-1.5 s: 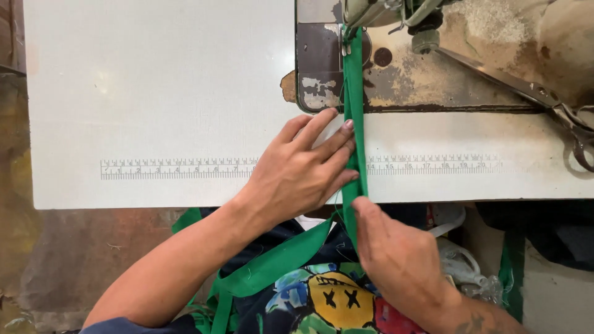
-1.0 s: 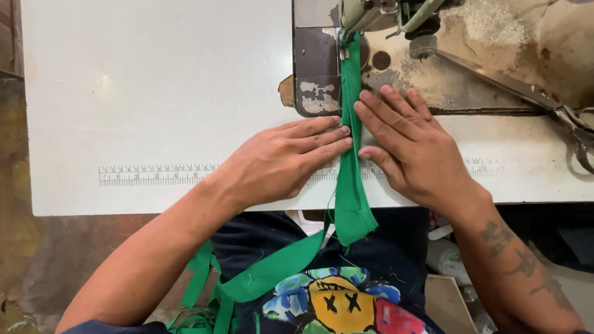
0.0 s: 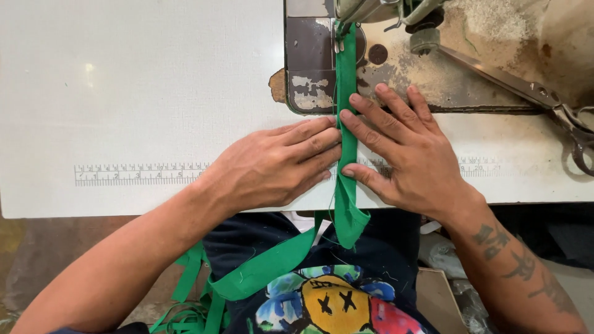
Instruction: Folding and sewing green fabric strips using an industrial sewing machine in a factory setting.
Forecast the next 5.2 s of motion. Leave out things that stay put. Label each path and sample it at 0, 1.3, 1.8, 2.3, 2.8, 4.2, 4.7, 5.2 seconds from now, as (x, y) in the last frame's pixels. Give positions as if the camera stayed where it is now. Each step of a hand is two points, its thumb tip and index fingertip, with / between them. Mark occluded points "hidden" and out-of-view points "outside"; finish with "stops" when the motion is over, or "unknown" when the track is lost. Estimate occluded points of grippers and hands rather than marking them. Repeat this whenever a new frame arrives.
long green fabric strip: (348, 148) (345, 157) (354, 171) (353, 162) (349, 165) (347, 124) (344, 149) (345, 195)
left hand: (330, 176)/(344, 146) (311, 209)/(311, 198) (341, 233)/(341, 222) (338, 214)/(332, 197) (332, 177)/(347, 144) (328, 166)/(341, 124) (329, 145)/(339, 91) (310, 289)/(311, 270)
right hand: (342, 170)/(342, 114) (345, 183)/(384, 138) (353, 207)/(335, 168) (358, 207)/(335, 166) (339, 250)/(336, 215) (337, 152)/(341, 88) (395, 86)/(417, 36) (483, 71)/(491, 76)

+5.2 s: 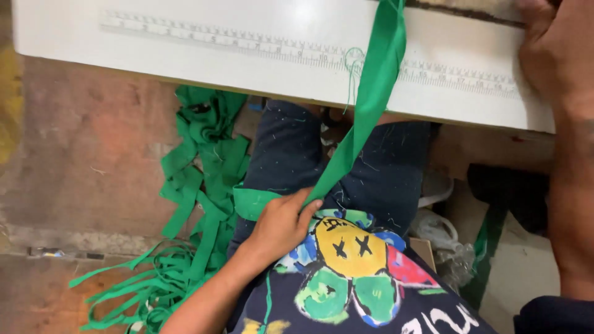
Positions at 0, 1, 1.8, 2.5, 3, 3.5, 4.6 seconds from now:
long green fabric strip: (367, 116) (386, 101) (387, 94) (386, 77) (396, 68) (405, 55) (392, 60)
large metal scissors: (588, 21) (588, 21) (469, 91) (510, 73) (583, 56) stops
left hand: (317, 204)/(319, 190) (365, 119)/(363, 120) (354, 55)/(342, 63) (350, 66)/(326, 45) (373, 81)/(359, 71) (384, 96)/(383, 75) (373, 84)/(386, 56)
right hand: outside/(542, 2) (387, 153)/(394, 156) (467, 100)/(467, 101) (497, 63)/(486, 68) (389, 89)/(410, 86) (397, 96)/(400, 46) (354, 192)/(353, 159)

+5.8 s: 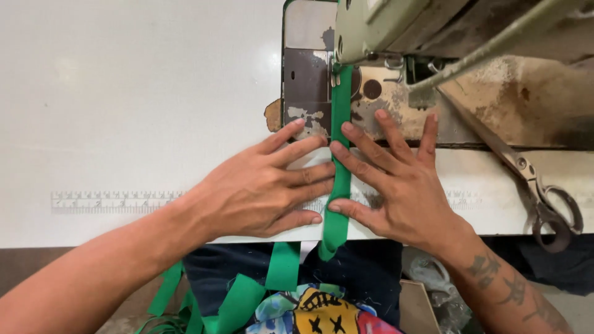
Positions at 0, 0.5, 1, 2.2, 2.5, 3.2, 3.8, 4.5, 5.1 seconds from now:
long green fabric strip: (341, 176) (339, 143) (339, 196) (342, 210) (340, 202) (341, 206) (339, 199) (342, 172) (337, 172)
left hand: (322, 224)/(335, 183) (321, 172)/(336, 132) (308, 208)/(305, 169) (331, 280)/(326, 290) (337, 266)/(325, 261) (327, 240)/(331, 199) (318, 235)/(335, 194) (322, 211)/(335, 170) (320, 176)/(338, 130)
right hand: (329, 208)/(331, 145) (340, 157)/(335, 100) (320, 236)/(369, 170) (339, 257)/(325, 214) (341, 255)/(327, 214) (336, 205)/(340, 154) (333, 209)/(335, 158) (333, 196)/(337, 137) (340, 154)/(337, 99)

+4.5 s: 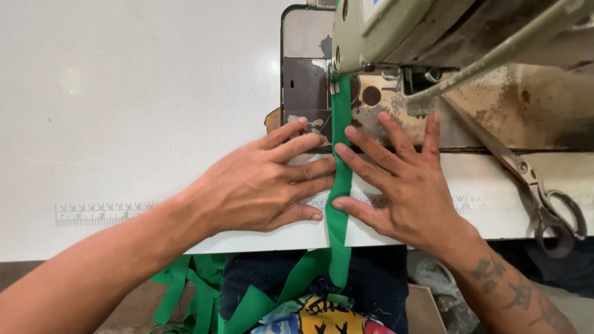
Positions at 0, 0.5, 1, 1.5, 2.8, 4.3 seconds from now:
long green fabric strip: (342, 181) (338, 180) (326, 237) (339, 304) (345, 228) (343, 208)
large metal scissors: (523, 169) (523, 169) hidden hidden (525, 160) (533, 146)
left hand: (323, 221)/(335, 179) (320, 186)/(337, 139) (239, 319)/(237, 296) outside (373, 278)/(351, 253) (335, 228)/(344, 194)
right hand: (333, 204)/(337, 146) (340, 162)/(336, 108) unknown

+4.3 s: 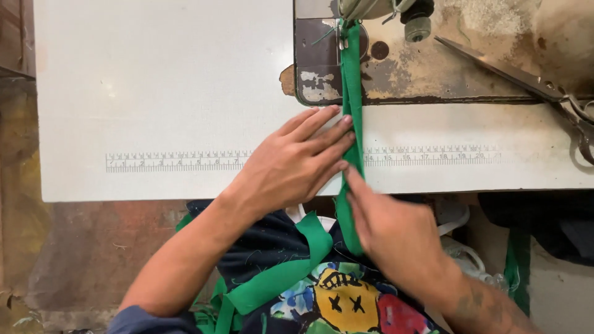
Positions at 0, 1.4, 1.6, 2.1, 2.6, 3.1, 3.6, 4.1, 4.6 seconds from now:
long green fabric strip: (354, 153) (353, 148) (354, 147) (356, 148) (355, 142) (353, 115) (363, 141) (357, 147) (355, 142)
left hand: (346, 170)/(354, 138) (320, 163)/(349, 139) (321, 156)/(348, 139) (330, 171)/(353, 145) (332, 175)/(352, 151) (332, 127)/(348, 100) (342, 133)/(338, 98) (354, 196)/(350, 174) (343, 186)/(340, 177)
right hand: (347, 210)/(340, 175) (352, 167)/(356, 106) (351, 168)/(356, 106) (352, 172)/(353, 110) (351, 172)/(347, 117) (359, 121)/(346, 70) (361, 163)/(386, 120) (363, 184)/(350, 143) (356, 192)/(349, 149)

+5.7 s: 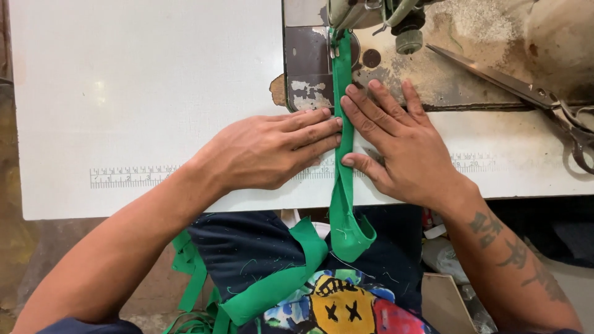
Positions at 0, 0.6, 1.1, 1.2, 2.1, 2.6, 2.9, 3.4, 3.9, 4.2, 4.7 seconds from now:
long green fabric strip: (345, 148) (345, 150) (344, 129) (343, 128) (350, 174) (349, 159) (347, 154) (353, 158) (345, 170) (346, 167) (345, 159)
left hand: (312, 163)/(341, 140) (322, 184)/(342, 156) (320, 145)/(338, 115) (320, 140)/(338, 108) (348, 217)/(341, 204) (350, 226)/(343, 224) (326, 159)/(321, 128) (338, 157)/(349, 150) (332, 184)/(343, 151) (330, 191)/(342, 154) (329, 197)/(341, 158)
right hand: (343, 160)/(342, 102) (339, 178)/(335, 118) (348, 138)/(336, 85) (346, 131)/(335, 79) (358, 187)/(357, 145) (356, 196)/(336, 157) (358, 196)/(336, 158) (353, 194)/(332, 156) (345, 223)/(339, 204) (360, 205)/(369, 173) (339, 177)/(337, 118)

